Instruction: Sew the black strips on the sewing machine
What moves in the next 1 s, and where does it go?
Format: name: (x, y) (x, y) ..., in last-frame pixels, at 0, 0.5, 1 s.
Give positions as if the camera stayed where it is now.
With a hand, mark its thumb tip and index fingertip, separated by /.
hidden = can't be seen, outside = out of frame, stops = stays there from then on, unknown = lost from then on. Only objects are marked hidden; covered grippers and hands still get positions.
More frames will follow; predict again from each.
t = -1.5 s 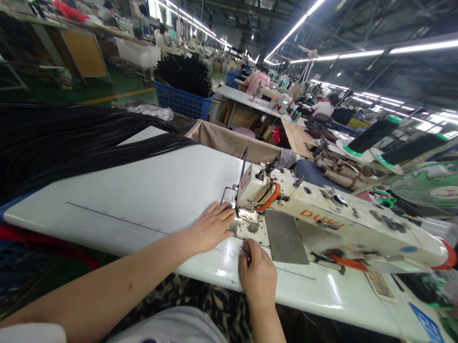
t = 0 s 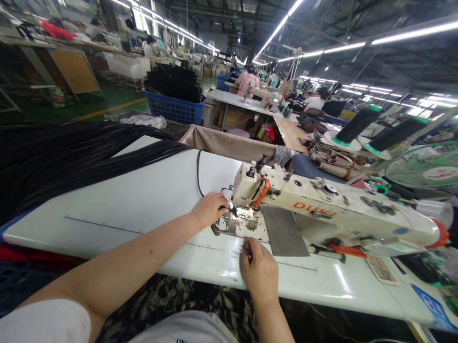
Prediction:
black strip: (198, 162) (205, 175) (213, 196)
left hand: (227, 209)/(227, 209) (226, 220)/(228, 220) (230, 237)/(234, 225)

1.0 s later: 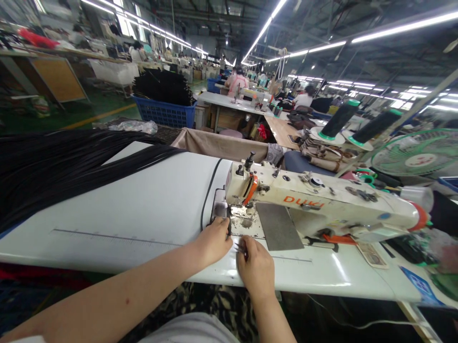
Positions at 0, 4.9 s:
black strip: (207, 197) (229, 223)
left hand: (226, 236)/(229, 223) (230, 239)/(235, 234)

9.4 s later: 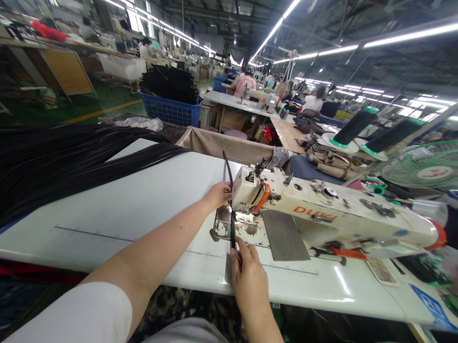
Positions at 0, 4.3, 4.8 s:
left hand: (233, 195)/(232, 195) (226, 245)/(237, 230) (230, 250)/(235, 231)

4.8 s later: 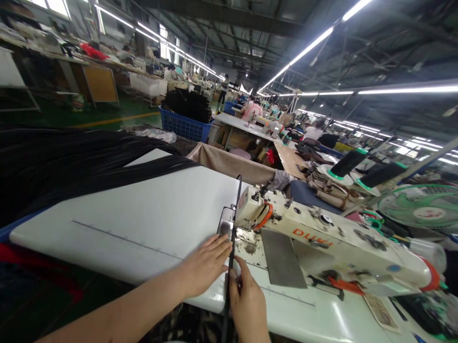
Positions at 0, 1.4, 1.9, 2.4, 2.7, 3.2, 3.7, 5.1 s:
black strip: (232, 255) (238, 191) (241, 184) (243, 181) (242, 176) (219, 183) (207, 189) (185, 235)
left hand: (228, 267)/(235, 247) (231, 266)/(234, 242) (231, 252)/(234, 235) (228, 236)/(233, 232) (234, 222)/(240, 221) (230, 226)/(231, 224) (225, 233)/(225, 234) (223, 281)/(229, 265)
right hand: (235, 273)/(236, 258) (239, 272)/(239, 262) (241, 273)/(238, 263) (242, 277)/(238, 265) (243, 278)/(239, 266) (242, 281)/(238, 267) (242, 281)/(237, 268) (299, 329)/(284, 322)

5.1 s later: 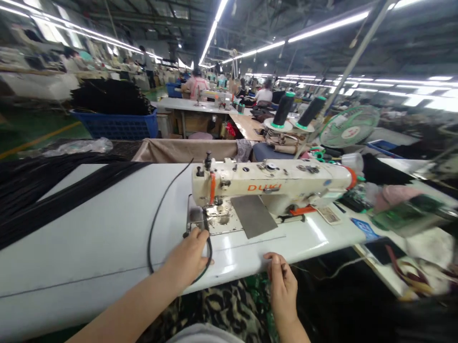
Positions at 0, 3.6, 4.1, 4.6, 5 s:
black strip: (150, 238) (209, 242) (205, 223) (197, 192) (193, 182)
left hand: (206, 257)/(208, 241) (203, 244)/(211, 234) (206, 244)/(211, 234) stops

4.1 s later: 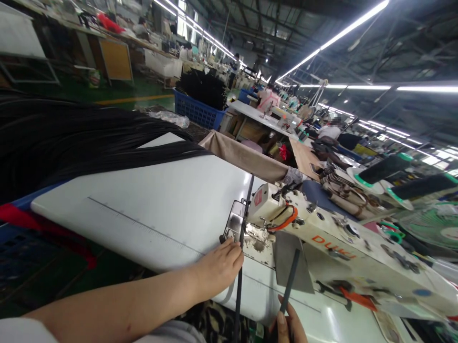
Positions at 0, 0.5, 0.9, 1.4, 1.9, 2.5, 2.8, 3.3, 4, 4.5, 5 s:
black strip: (242, 240) (247, 205) (248, 194) (252, 181) (253, 173) (254, 171) (251, 182) (245, 197) (251, 182) (226, 178) (203, 187)
black strip: hidden hidden (264, 288) (259, 286) (256, 287) (245, 286) (238, 274) (238, 270) (239, 264) (243, 249) (244, 234)
small metal thread snips: hidden hidden hidden hidden hidden hidden hidden hidden (247, 284) (234, 259) (219, 235)
left hand: (236, 262)/(243, 255) (237, 263)/(243, 256) (237, 261)/(242, 255) (236, 253)/(243, 246) (235, 243)/(243, 233) (240, 216)/(246, 211) unknown

